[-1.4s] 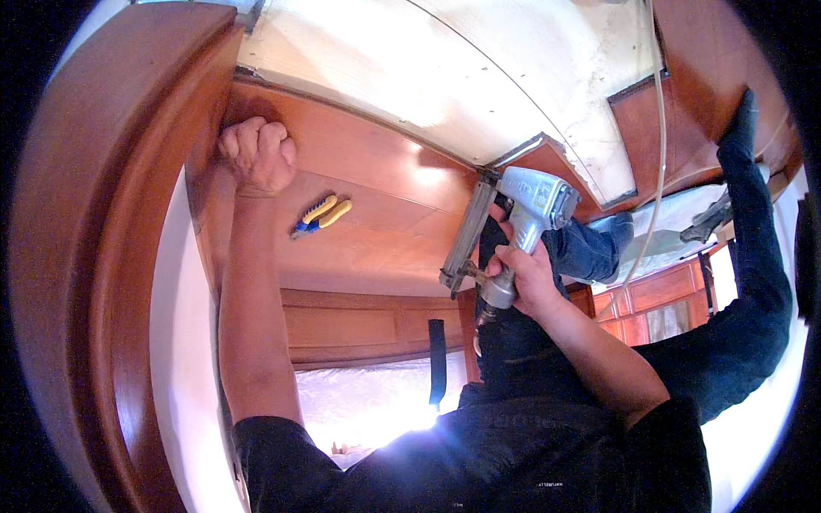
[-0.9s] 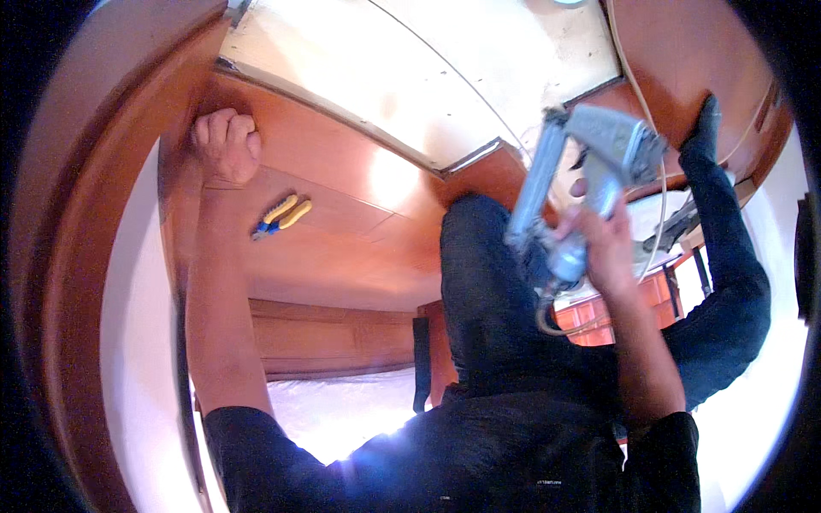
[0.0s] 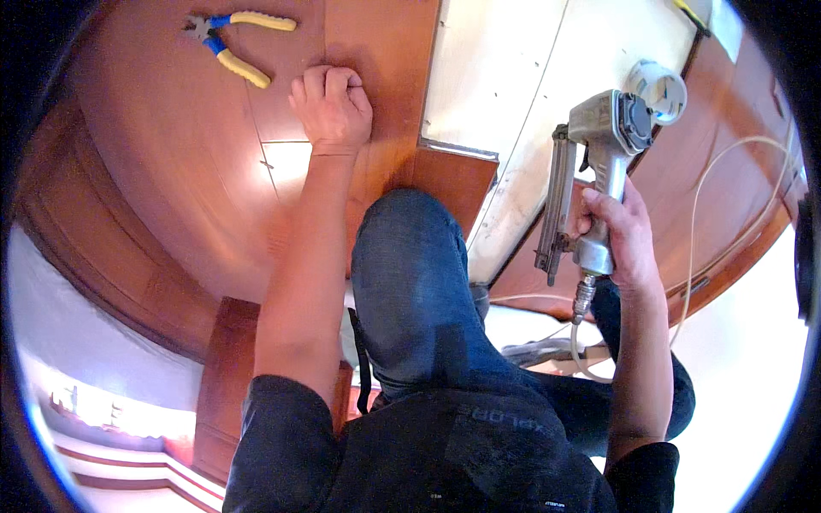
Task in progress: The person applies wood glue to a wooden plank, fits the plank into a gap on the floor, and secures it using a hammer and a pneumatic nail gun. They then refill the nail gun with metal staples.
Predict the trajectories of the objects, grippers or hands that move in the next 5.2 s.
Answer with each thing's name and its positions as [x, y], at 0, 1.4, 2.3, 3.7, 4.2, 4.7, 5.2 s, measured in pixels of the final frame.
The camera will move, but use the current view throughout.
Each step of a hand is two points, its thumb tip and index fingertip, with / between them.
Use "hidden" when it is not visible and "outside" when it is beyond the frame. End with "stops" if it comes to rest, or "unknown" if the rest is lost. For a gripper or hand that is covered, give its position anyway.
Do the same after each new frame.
silver pneumatic nail gun: [600, 160] [502, 154] [525, 158] [480, 154] [460, 148] [617, 147] [618, 156]
left hand: [348, 82]/[352, 79] [370, 89]/[370, 83] [363, 86]/[366, 80] [366, 87]/[366, 79] [370, 88]/[371, 80] [351, 79]/[353, 75] [323, 81]/[327, 80]
right hand: [588, 193]/[589, 185] [513, 197]/[498, 167] [530, 199]/[518, 174] [482, 195]/[470, 156] [459, 182]/[452, 162] [614, 162]/[609, 154] [603, 148]/[599, 161]

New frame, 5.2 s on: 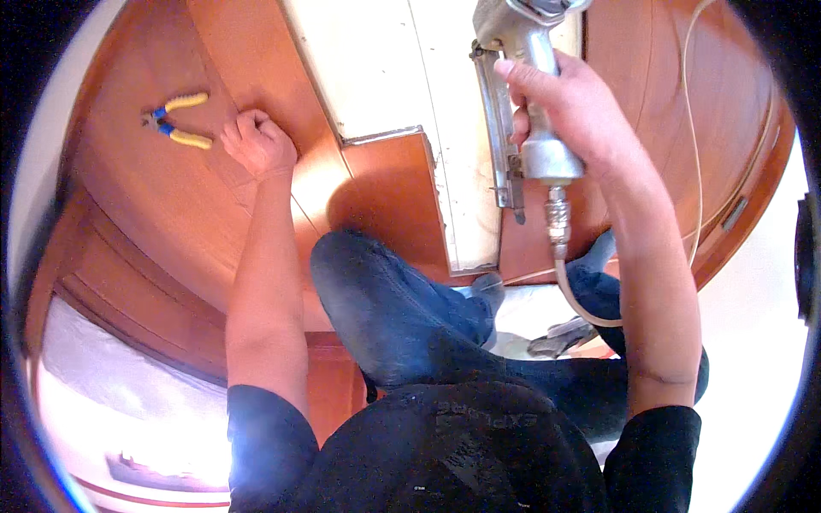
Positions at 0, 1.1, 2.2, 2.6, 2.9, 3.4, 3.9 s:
silver pneumatic nail gun: [529, 71] [462, 224] [459, 269] [462, 285] [463, 291] [463, 300] [467, 307]
left hand: [261, 117]/[263, 116] [440, 111]/[458, 109] [425, 99]/[430, 109] [421, 96]/[426, 106] stops
right hand: [497, 68]/[514, 86] [436, 244]/[447, 209] [437, 283]/[443, 260] [443, 297]/[449, 275] [446, 302]/[448, 287] [447, 313]/[450, 295] [451, 320]/[451, 306]

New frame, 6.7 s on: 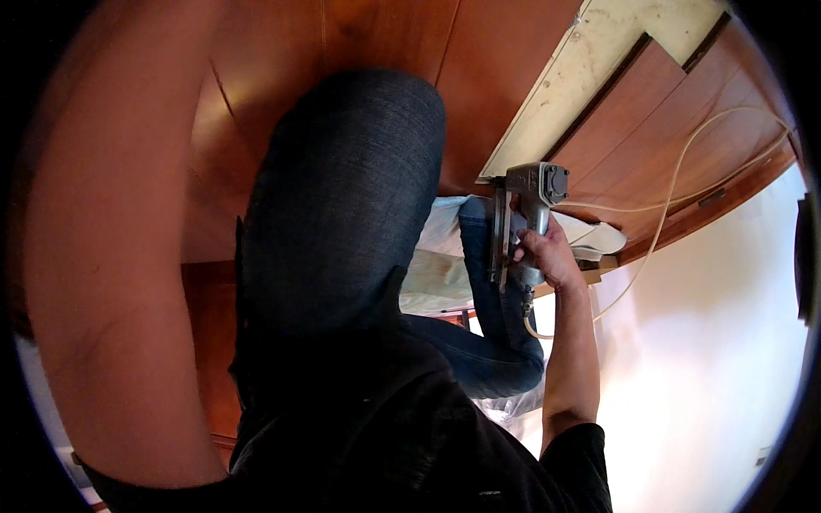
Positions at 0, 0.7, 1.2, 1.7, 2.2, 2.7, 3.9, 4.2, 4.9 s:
silver pneumatic nail gun: [529, 208] [547, 222] [546, 208] [630, 218] [719, 31] hidden hidden [703, 26] hidden
right hand: [522, 236]/[519, 211] [536, 244]/[538, 221] [538, 235]/[535, 211] [613, 246]/[621, 228] [718, 59]/[718, 55] [737, 65]/[741, 68] [745, 72]/[742, 75] [729, 77]/[714, 41] [785, 198]/[776, 171]

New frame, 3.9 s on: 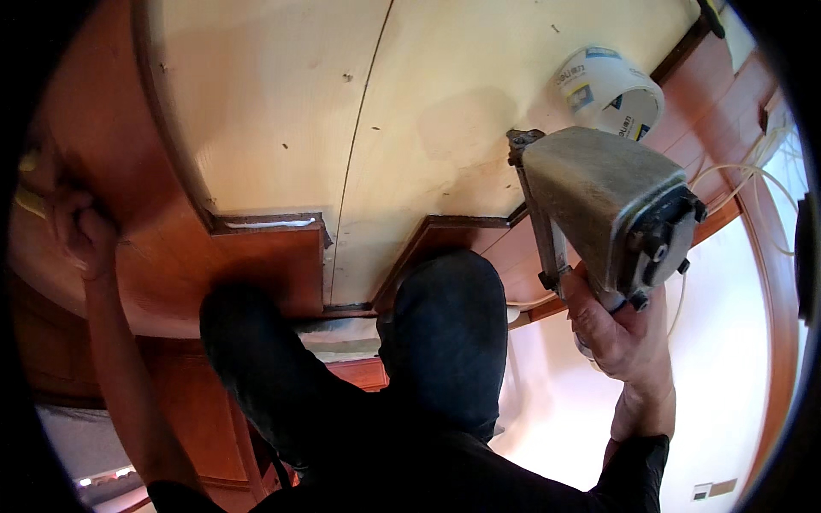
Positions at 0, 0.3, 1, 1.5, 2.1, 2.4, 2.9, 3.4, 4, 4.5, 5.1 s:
silver pneumatic nail gun: [603, 218] [522, 214] [480, 508] outside outside outside [543, 510] [629, 418] [616, 230] [632, 244] [632, 244]
short piece of staple strip: hidden hidden hidden hidden hidden [431, 466] hidden hidden hidden hidden [669, 235]
left hand: [77, 204]/[81, 194] [88, 199]/[91, 193] [370, 443]/[355, 452] [388, 501]/[376, 482] outside [418, 472]/[441, 462] [260, 429]/[246, 411] [205, 419]/[188, 392] [586, 483]/[591, 465] [742, 392]/[745, 377] [680, 238]/[677, 229]
right hand: [567, 287]/[572, 279] [535, 291]/[548, 220] [449, 487]/[449, 467] outside outside outside [534, 500]/[545, 493] [612, 403]/[632, 413] [604, 220]/[625, 222] [642, 235]/[642, 236] [641, 229]/[644, 230]

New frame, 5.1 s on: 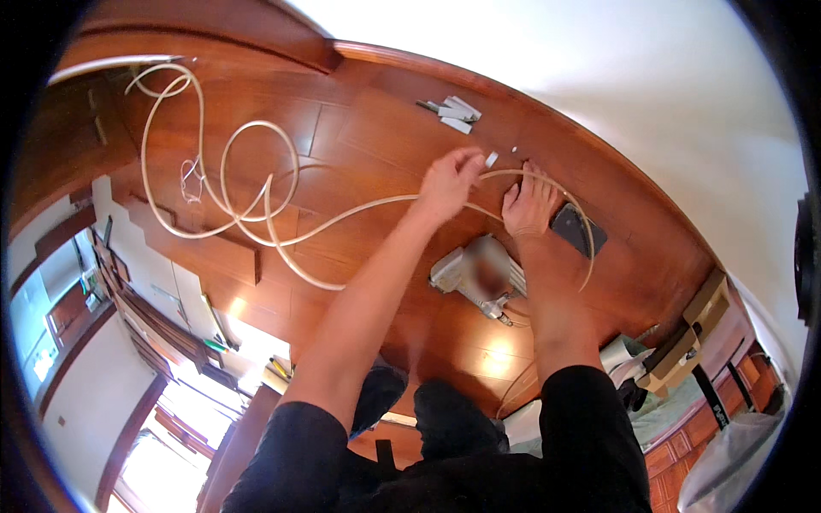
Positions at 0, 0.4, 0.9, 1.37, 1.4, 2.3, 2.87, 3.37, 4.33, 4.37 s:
silver pneumatic nail gun: [477, 274] [477, 274] [477, 274] [477, 274] [477, 274] [394, 312] [253, 443] [263, 444] stops
strips of metal staples: [455, 118] [466, 112] [351, 219] [211, 454] [215, 463] [301, 490] [269, 488] [265, 473] [264, 482] [266, 483]
short piece of staple strip: [491, 159] [521, 133] [521, 133] hidden hidden hidden hidden hidden hidden hidden
left hand: [472, 159]/[469, 151] [457, 125]/[457, 117] [347, 209]/[346, 195] [208, 456]/[199, 443] [217, 466]/[209, 453] [296, 490]/[297, 484] [259, 483]/[266, 475] [254, 467]/[259, 457] [268, 474]/[260, 471] [270, 474]/[262, 473]
right hand: [519, 184]/[530, 162] [519, 190]/[531, 168] [523, 177]/[535, 156] [515, 225]/[532, 202] [502, 253]/[516, 228] [407, 389]/[387, 329] [279, 498]/[244, 464] stops

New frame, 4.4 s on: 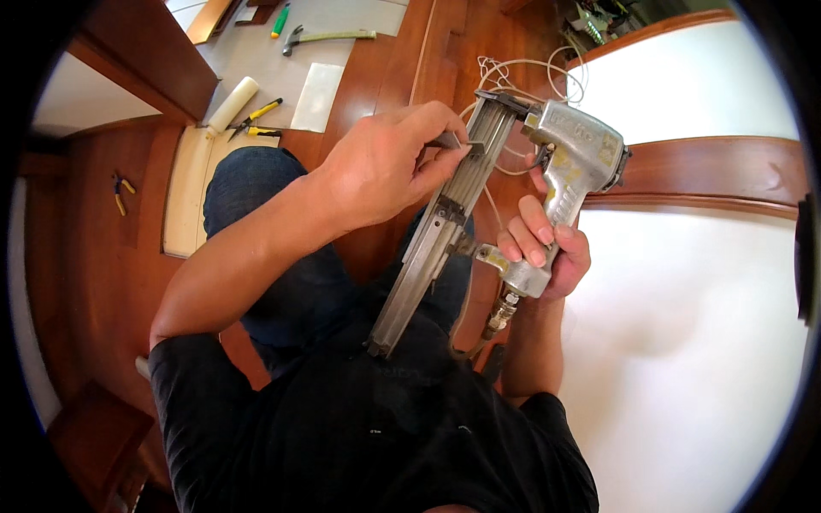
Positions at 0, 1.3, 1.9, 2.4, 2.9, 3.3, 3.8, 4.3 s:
strips of metal staples: [459, 144] [446, 156] [452, 120] [452, 111] [456, 126] [460, 113] [460, 136] [474, 169]
left hand: [456, 155]/[453, 136] [457, 177]/[438, 151] [465, 136]/[442, 108] [479, 125]/[444, 105] [478, 138]/[447, 119] [479, 113]/[449, 103] [452, 142]/[451, 130] [463, 171]/[454, 168]

